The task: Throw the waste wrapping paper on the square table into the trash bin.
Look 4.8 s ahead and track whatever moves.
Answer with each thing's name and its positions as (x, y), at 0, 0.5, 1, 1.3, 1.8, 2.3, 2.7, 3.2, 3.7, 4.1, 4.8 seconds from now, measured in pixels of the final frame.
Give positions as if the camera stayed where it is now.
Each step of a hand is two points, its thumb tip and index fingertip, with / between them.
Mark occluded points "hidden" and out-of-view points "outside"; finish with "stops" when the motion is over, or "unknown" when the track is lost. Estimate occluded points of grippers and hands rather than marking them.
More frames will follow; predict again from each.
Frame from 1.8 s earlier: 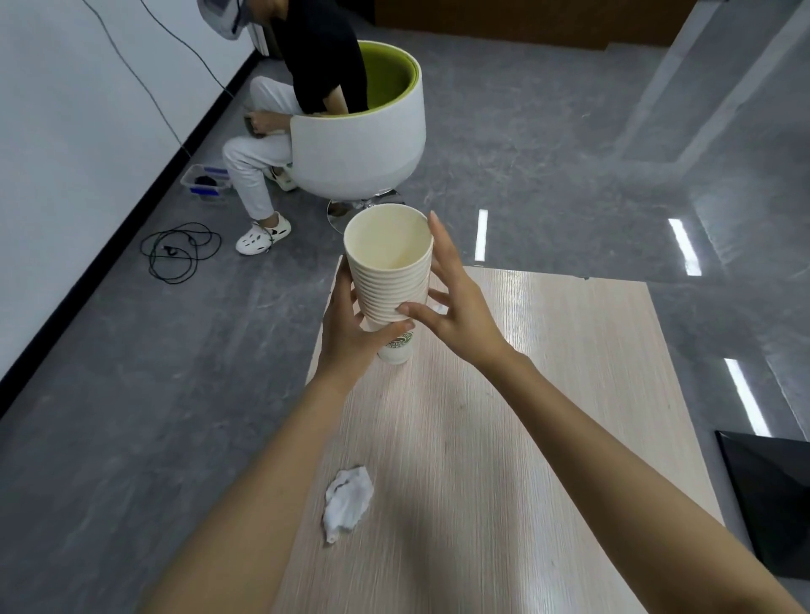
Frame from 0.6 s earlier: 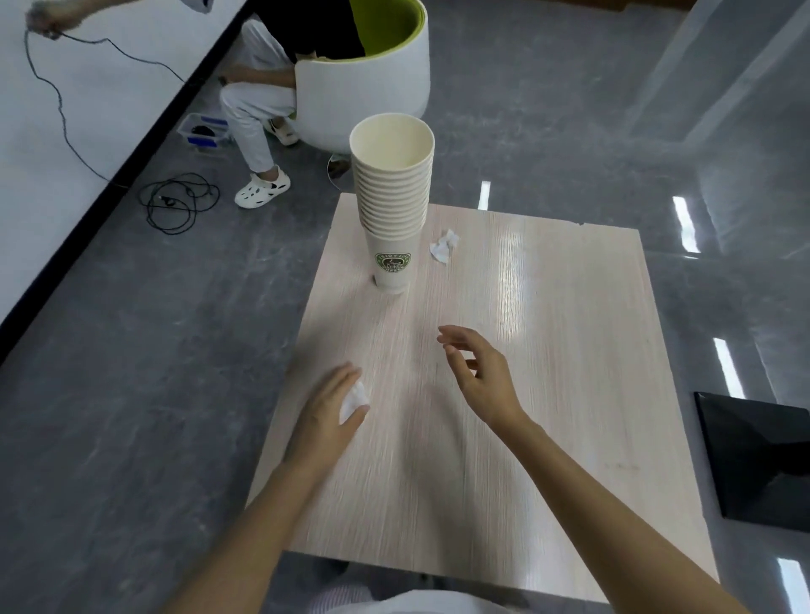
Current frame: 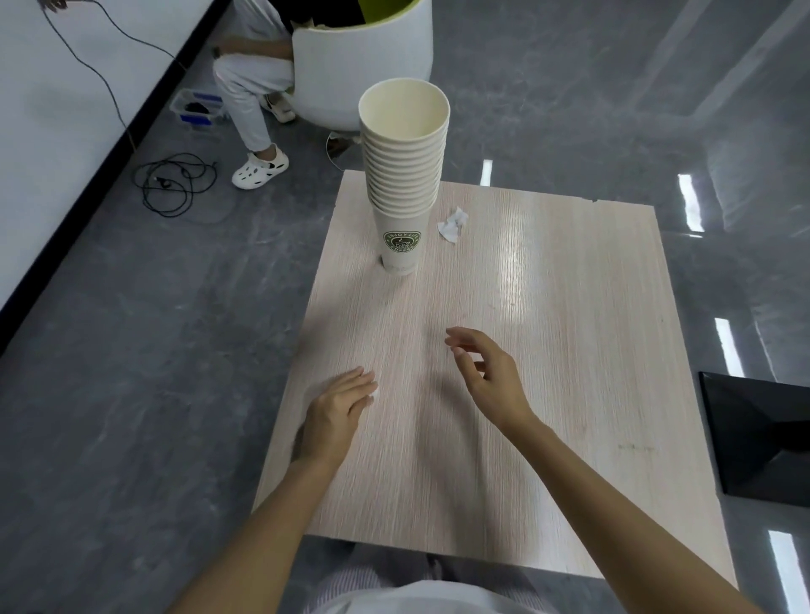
larger crumpled white wrapping paper: (370, 396) (383, 350) (399, 309) (398, 310) (403, 327) (422, 434) (477, 595) outside outside hidden outside
small crumpled white wrapping paper: (452, 224) (452, 224) (451, 226) (448, 230) (480, 264) (485, 403) (531, 558) outside hidden hidden outside
left hand: (363, 403)/(371, 380) (389, 347)/(395, 336) (402, 313)/(404, 304) (403, 312)/(403, 305) (408, 325)/(409, 319) (427, 414)/(423, 402) (475, 553)/(470, 544) outside outside unknown
right hand: (456, 348)/(448, 331) (455, 293)/(451, 275) (448, 240)/(445, 215) (453, 236)/(444, 230) (479, 263)/(471, 260) (487, 381)/(463, 383) (510, 508)/(492, 519) outside outside unknown

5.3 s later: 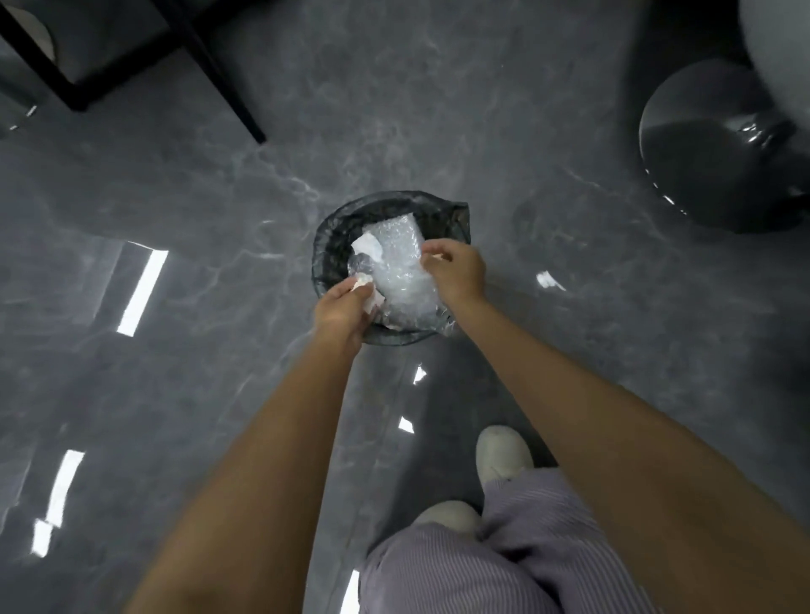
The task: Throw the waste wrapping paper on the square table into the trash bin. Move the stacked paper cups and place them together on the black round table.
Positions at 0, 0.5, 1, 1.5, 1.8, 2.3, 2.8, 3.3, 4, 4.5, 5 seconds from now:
left hand: (372, 287)/(365, 281) (325, 266)/(335, 256) unknown
right hand: (425, 260)/(420, 249) (454, 252)/(437, 252) unknown

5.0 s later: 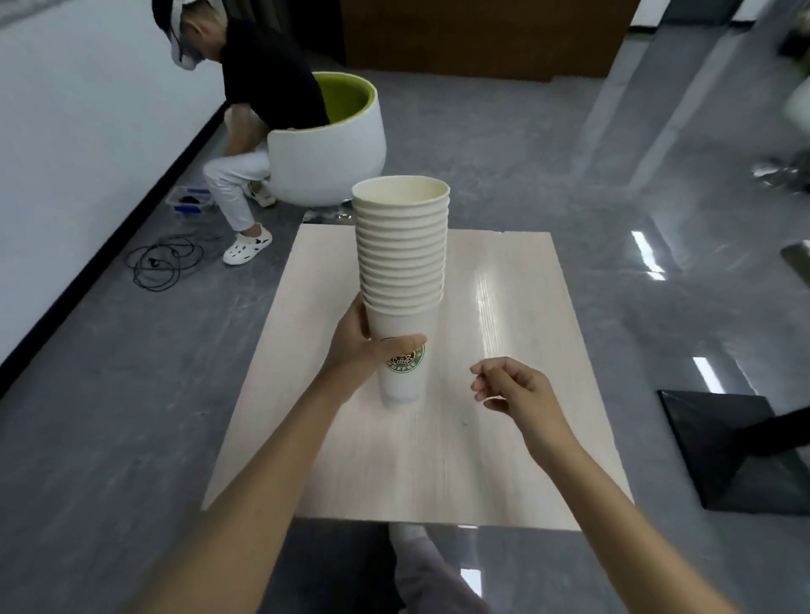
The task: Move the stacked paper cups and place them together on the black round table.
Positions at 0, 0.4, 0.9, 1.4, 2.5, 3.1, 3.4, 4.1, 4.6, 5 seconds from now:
stack of white paper cups with green logo: (401, 289) (617, 389) outside outside outside outside outside outside outside outside
left hand: (423, 346)/(402, 297) (607, 431)/(577, 377) outside outside outside outside outside outside outside outside
right hand: (487, 369)/(471, 376) (681, 443)/(663, 450) outside outside outside outside outside outside outside outside

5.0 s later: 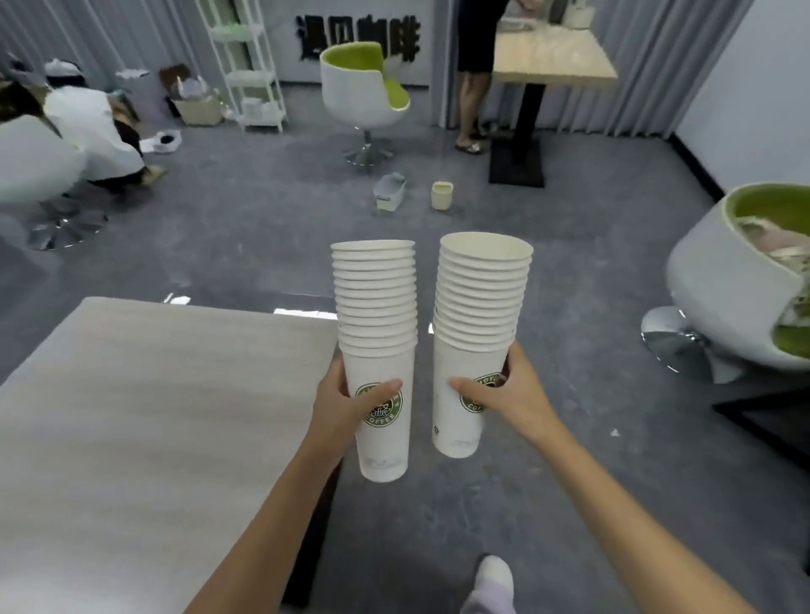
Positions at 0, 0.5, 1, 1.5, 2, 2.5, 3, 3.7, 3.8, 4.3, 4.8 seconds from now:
stack of white paper cups with green logo: (377, 354) (658, 291) outside outside outside outside outside outside outside outside outside
stack of white paper cups with green logo: (475, 342) (790, 305) outside outside outside outside outside outside outside outside outside
left hand: (404, 392)/(382, 358) (679, 322)/(652, 296) outside outside outside outside outside outside outside outside outside
right hand: (451, 384)/(475, 332) (738, 336)/(767, 305) outside outside outside outside outside outside outside outside outside

